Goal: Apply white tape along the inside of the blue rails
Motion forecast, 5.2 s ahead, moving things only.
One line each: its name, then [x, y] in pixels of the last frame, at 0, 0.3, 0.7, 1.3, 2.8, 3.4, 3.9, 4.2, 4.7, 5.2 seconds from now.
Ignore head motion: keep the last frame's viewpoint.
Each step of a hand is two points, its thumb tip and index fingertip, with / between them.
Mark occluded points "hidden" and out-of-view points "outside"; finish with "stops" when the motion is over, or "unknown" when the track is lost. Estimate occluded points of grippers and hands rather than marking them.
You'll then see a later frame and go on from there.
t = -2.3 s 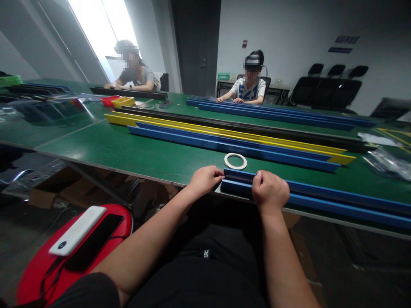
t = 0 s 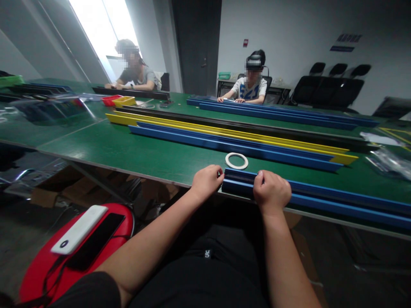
right hand: [261, 175]/[260, 177] [261, 175]/[260, 177] [261, 174]/[260, 177] [262, 175]/[260, 178] [261, 174]/[260, 177] [261, 174]/[261, 177] [261, 174]/[260, 177] [261, 174]/[260, 177] [259, 173]/[257, 171] [234, 180]/[232, 179]

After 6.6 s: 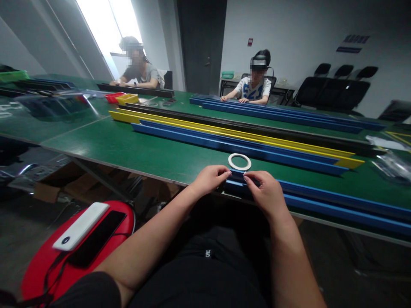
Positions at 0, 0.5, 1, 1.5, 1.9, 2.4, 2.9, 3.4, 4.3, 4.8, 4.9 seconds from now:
long blue channel rail: [323, 204] [333, 207] [341, 209] [348, 213] [340, 212] [326, 208] [323, 207] [312, 205] [295, 202] stops
white tape backing strip: [240, 174] [271, 181] [283, 186] [287, 189] [279, 190] [279, 191] [284, 191] [282, 190] [278, 191] [287, 193] [284, 193]
left hand: [231, 173]/[231, 177] [231, 172]/[231, 174] [283, 196]/[276, 177] [273, 201]/[256, 183] [241, 194]/[233, 175] [229, 189]/[227, 170] [273, 203]/[257, 183] [252, 200]/[242, 179] [245, 199]/[239, 178] [267, 204]/[252, 184] [267, 205]/[252, 184]
right hand: [247, 178]/[244, 176] [276, 177]/[272, 175] [281, 186]/[282, 180] [293, 188]/[285, 186] [281, 186]/[291, 196] [282, 181]/[280, 184] [286, 190]/[288, 192] [282, 184]/[293, 193] [281, 188]/[284, 188] [280, 190]/[291, 196] [284, 191]/[288, 194]

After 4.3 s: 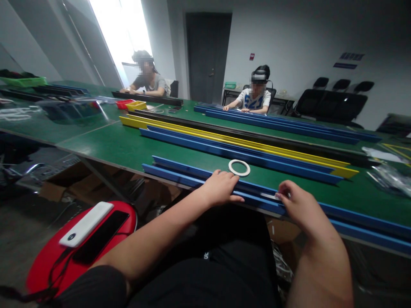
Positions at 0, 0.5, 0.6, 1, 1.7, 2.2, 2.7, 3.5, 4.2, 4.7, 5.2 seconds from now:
long blue channel rail: [289, 205] [288, 205] [287, 205] [277, 202] [265, 199] [265, 199] [264, 199] [247, 192] stops
white tape backing strip: [274, 196] [283, 198] [280, 198] [287, 196] [283, 195] [287, 196] stops
left hand: [243, 202]/[238, 182] [263, 208]/[250, 188] [263, 208]/[250, 188] [250, 204]/[241, 184] [228, 197]/[225, 177] [267, 211]/[253, 190] [265, 210]/[253, 190] [226, 195]/[223, 174] [222, 193]/[219, 173] [221, 193]/[219, 173] [230, 194]/[227, 175]
right hand: [277, 193]/[280, 193] [276, 195]/[286, 201] [280, 196]/[284, 198] [281, 191]/[284, 197] [280, 193]/[282, 198] [289, 197]/[286, 195] [278, 197]/[286, 200] [292, 197]/[283, 190] [282, 197]/[290, 203] [293, 200]/[286, 192] [285, 199]/[290, 203]

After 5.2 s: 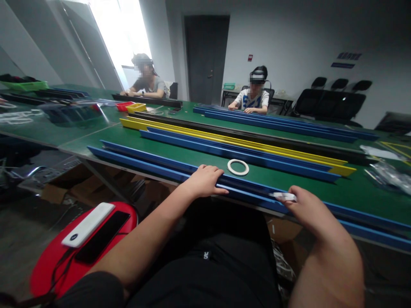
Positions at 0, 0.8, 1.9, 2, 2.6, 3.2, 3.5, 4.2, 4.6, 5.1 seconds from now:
long blue channel rail: [244, 191] [239, 188] [196, 176] [196, 176] [195, 176] [193, 177] [181, 173] [176, 171] [174, 171] [171, 171]
white tape backing strip: [284, 197] [289, 197] [284, 199] [289, 196] [296, 197] [297, 197] [296, 195] [284, 201] [288, 200] [292, 195]
left hand: [228, 193]/[225, 174] [266, 209]/[252, 189] [228, 191]/[226, 174] [234, 194]/[232, 176] [262, 205]/[250, 186] [259, 205]/[249, 185] [238, 200]/[233, 179] [223, 194]/[223, 175] [240, 201]/[239, 181] [267, 209]/[254, 189]
right hand: [282, 197]/[288, 201] [287, 197]/[292, 200] [289, 202]/[284, 202] [291, 201]/[288, 202] [301, 200]/[292, 190] [298, 199]/[299, 202] [302, 199]/[292, 190] [290, 203]/[290, 205] [299, 204]/[294, 200] [302, 203]/[303, 204]

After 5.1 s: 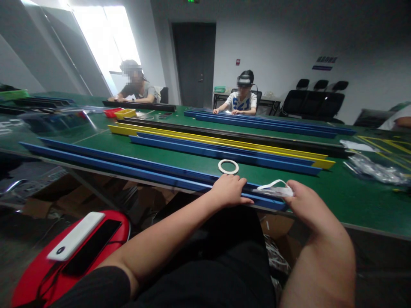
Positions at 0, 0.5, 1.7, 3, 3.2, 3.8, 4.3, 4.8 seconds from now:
long blue channel rail: [161, 174] [152, 171] [143, 170] stops
white tape backing strip: [276, 188] [279, 185] hidden [297, 188] [298, 195] [309, 192] [309, 195] [308, 198]
left hand: [254, 204]/[243, 186] [240, 202]/[233, 182] [226, 197]/[221, 179] stops

